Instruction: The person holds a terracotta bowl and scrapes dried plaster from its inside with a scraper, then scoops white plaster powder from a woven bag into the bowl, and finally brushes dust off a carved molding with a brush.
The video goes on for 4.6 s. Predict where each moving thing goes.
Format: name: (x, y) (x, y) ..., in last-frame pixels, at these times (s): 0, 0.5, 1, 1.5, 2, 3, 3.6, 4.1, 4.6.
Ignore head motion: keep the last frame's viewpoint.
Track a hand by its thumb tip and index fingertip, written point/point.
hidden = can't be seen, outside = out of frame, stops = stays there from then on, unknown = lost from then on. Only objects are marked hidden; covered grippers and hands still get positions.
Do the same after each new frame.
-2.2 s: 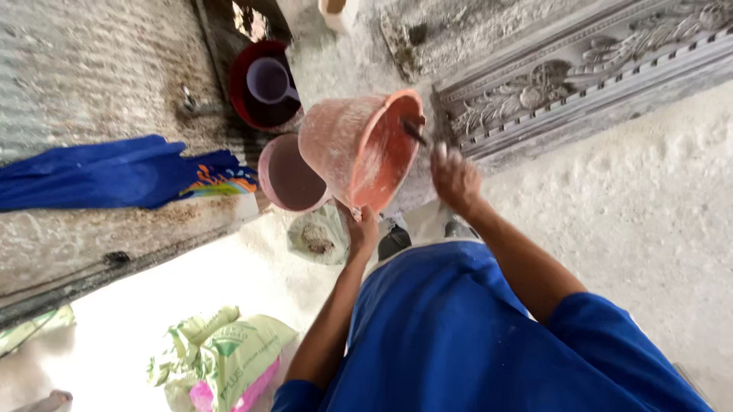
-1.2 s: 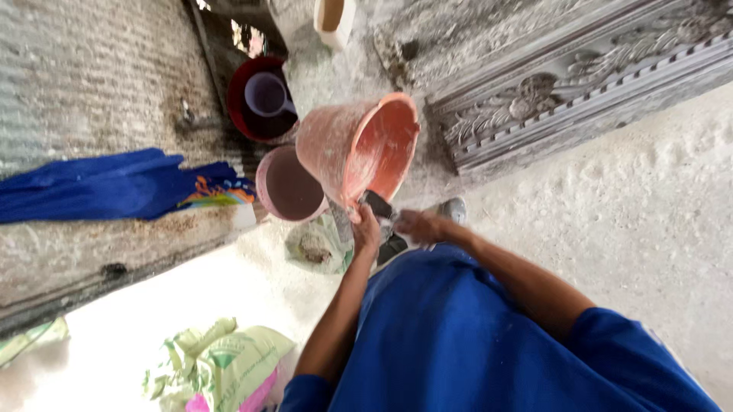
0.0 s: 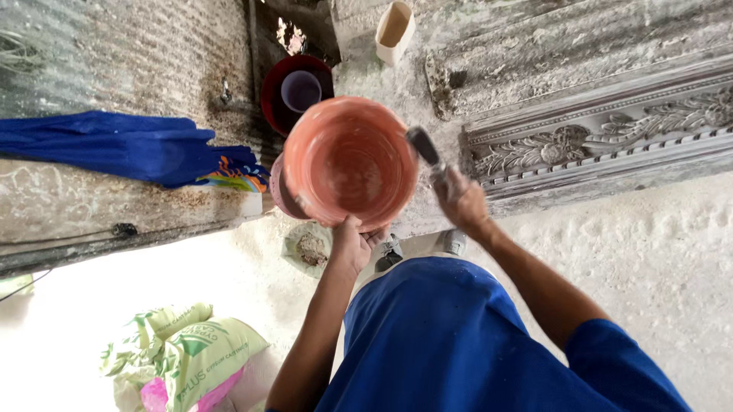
terracotta-colored bucket: (349, 164) (387, 172) (381, 177) (385, 173) (386, 171) (390, 174) (396, 166) (386, 172) (390, 177)
metal scraper: (433, 160) (406, 219) (417, 207) (428, 182) (392, 200) (434, 164) (427, 180) (410, 169) (387, 191)
left hand: (361, 213)/(373, 207) (384, 209)/(348, 174) (377, 227)/(335, 205) (371, 224)/(333, 198) (369, 208)/(338, 167) (375, 179)/(363, 144) (399, 166)/(387, 134) (346, 157)/(345, 144) (336, 197)/(334, 182)
right hand: (430, 183)/(438, 183) (409, 222)/(403, 210) (420, 218)/(413, 201) (430, 196)/(429, 183) (410, 191)/(407, 170) (431, 174)/(429, 159) (437, 192)/(434, 173) (417, 182)/(405, 163) (387, 199)/(385, 188)

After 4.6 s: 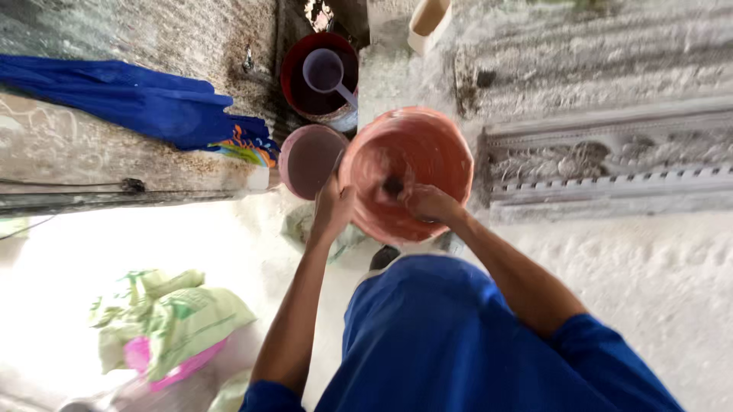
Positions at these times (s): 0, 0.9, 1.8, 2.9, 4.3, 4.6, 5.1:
terracotta-colored bucket: (405, 174) (424, 164) (407, 141) (391, 171) stops
metal scraper: (399, 188) (425, 157) (428, 166) (416, 232) (432, 230) (442, 226) (441, 222)
left hand: (348, 187)/(348, 171) (376, 202)/(365, 189) (362, 186)/(352, 165) (382, 215)/(383, 212) (398, 214)/(397, 212) stops
right hand: (398, 195)/(397, 184) (424, 171)/(426, 167) (438, 188)/(442, 173) (427, 249)/(421, 234) (428, 249)/(430, 245) (439, 244)/(439, 233) (442, 230)/(446, 229)

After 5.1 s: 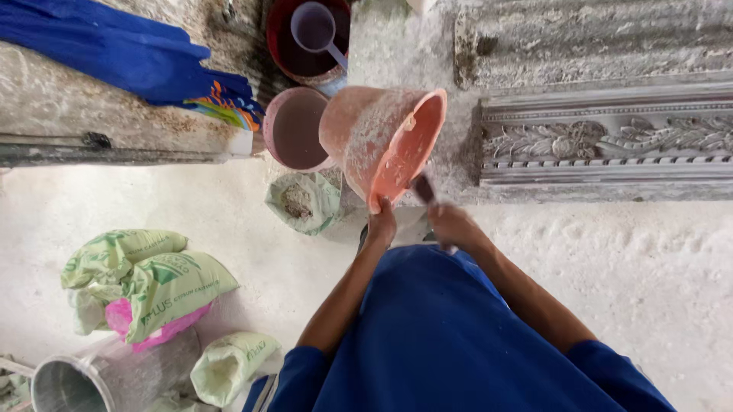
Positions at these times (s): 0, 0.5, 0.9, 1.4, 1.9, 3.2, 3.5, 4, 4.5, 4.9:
terracotta-colored bucket: (381, 142) (384, 140) (379, 142) (377, 140) (386, 135) (190, 192) (226, 177) (359, 111) (375, 139) (420, 128)
metal scraper: (429, 198) (446, 169) (427, 169) (386, 192) (434, 140) (280, 149) (287, 172) (498, 69) outside outside
left hand: (386, 184)/(383, 186) (378, 183)/(373, 174) (376, 184)/(379, 182) (374, 183)/(380, 195) (371, 189)/(344, 162) (197, 238)/(161, 237) (231, 228)/(194, 217) (344, 166)/(349, 163) (381, 189)/(386, 187) (413, 172)/(416, 172)
right hand: (430, 206)/(434, 205) (446, 185)/(456, 186) (427, 189)/(430, 183) (394, 205)/(394, 203) (426, 162)/(433, 156) (285, 179)/(291, 178) (314, 204)/(319, 196) (505, 106)/(515, 92) outside outside

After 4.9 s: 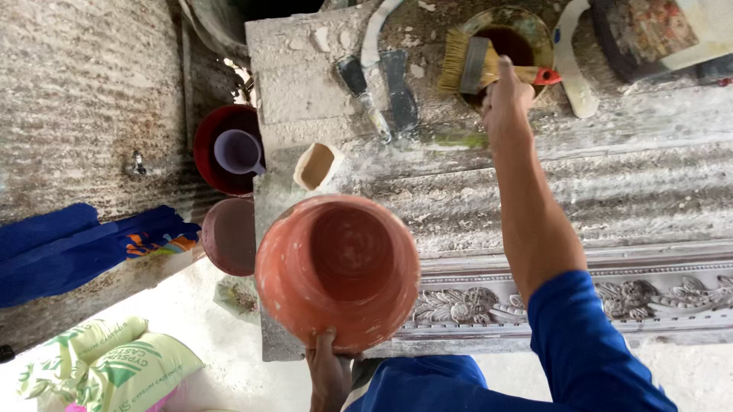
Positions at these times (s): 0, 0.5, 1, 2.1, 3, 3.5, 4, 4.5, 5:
terracotta-colored bucket: (338, 272) (356, 258) (363, 253) (311, 367) (335, 326) (326, 346) (317, 334) (314, 333) (314, 312)
paintbrush with red-tipped handle: (497, 69) (534, 41) (559, 57) outside (315, 406) (304, 403) (335, 380) (358, 386) (305, 383)
left hand: (329, 327)/(336, 319) (342, 314)/(351, 305) (339, 301)/(354, 297) (265, 358)/(265, 317) (286, 316)/(298, 282) (293, 350)/(306, 324) (296, 379)/(273, 348) (290, 379)/(261, 348) (296, 355)/(284, 337)
right hand: (502, 61)/(497, 84) (529, 39)/(535, 39) (548, 49)/(562, 41) (309, 359)/(292, 353) (326, 324)/(324, 318) (322, 333)/(310, 323) (339, 316)/(339, 304) (366, 330)/(367, 325) (327, 334)/(319, 323)

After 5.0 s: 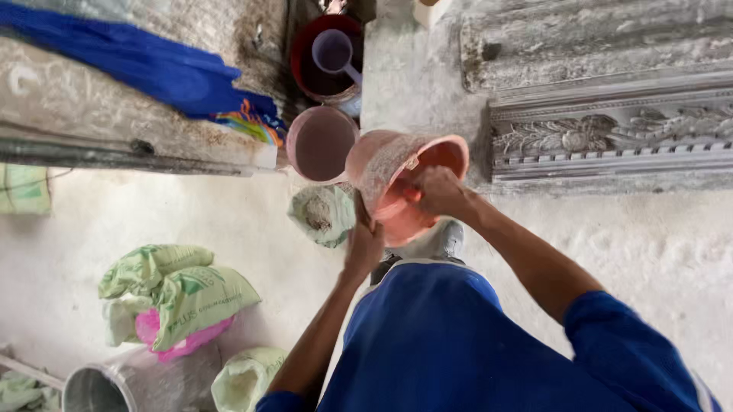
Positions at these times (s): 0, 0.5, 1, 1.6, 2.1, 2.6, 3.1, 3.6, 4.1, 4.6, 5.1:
terracotta-colored bucket: (403, 183) (407, 184) (413, 166) (401, 163) (395, 160) (396, 154) (398, 153) (399, 170) (392, 173) (404, 166) (397, 166)
paintbrush with red-tipped handle: (415, 192) (447, 181) (436, 213) (421, 170) (424, 181) (435, 167) (450, 176) (433, 186) (419, 176) (447, 166) (410, 202)
left hand: (382, 224)/(370, 209) (385, 237)/(360, 206) (385, 214)/(365, 187) (387, 214)/(356, 185) (377, 216)/(344, 191) (376, 206)/(346, 180) (380, 200)/(346, 181) (393, 225)/(366, 195) (380, 212)/(352, 194) (379, 210)/(358, 187) (370, 214)/(339, 193)
right hand: (416, 202)/(409, 190) (427, 182)/(428, 179) (441, 190)/(443, 188) (392, 165)/(392, 154) (408, 172)/(407, 173) (418, 170)/(413, 161) (443, 183)/(442, 183) (423, 191)/(420, 185) (400, 193)/(389, 184) (426, 172)/(429, 173) (412, 205)/(405, 197)

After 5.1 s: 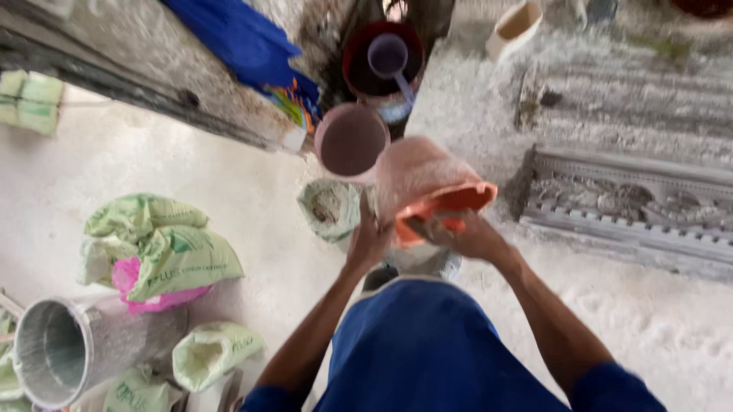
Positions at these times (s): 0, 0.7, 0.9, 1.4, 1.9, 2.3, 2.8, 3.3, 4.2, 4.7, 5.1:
terracotta-colored bucket: (428, 188) (436, 188) (429, 192) (432, 189) (428, 177) (439, 174) (445, 177) (444, 177) (445, 186) (436, 196) (439, 194)
paintbrush with red-tipped handle: (435, 227) (460, 205) (448, 208) (468, 212) (439, 231) (457, 194) (454, 214) (459, 215) (463, 208) (490, 211) (501, 222)
left hand: (390, 227)/(364, 198) (405, 228)/(380, 199) (397, 231)/(375, 204) (399, 227)/(379, 203) (409, 217)/(372, 183) (415, 222)/(383, 199) (418, 226)/(387, 200) (417, 224)/(385, 204) (423, 221)/(394, 184) (407, 240)/(383, 216) (398, 219)/(397, 216)
right hand: (437, 230)/(431, 221) (441, 188)/(442, 176) (436, 200)/(433, 202) (458, 218)/(461, 211) (437, 230)/(435, 226) (432, 176)/(434, 165) (445, 196)/(439, 196) (447, 194)/(441, 196) (451, 209)/(448, 200) (467, 208)/(469, 199) (488, 222)/(492, 219)

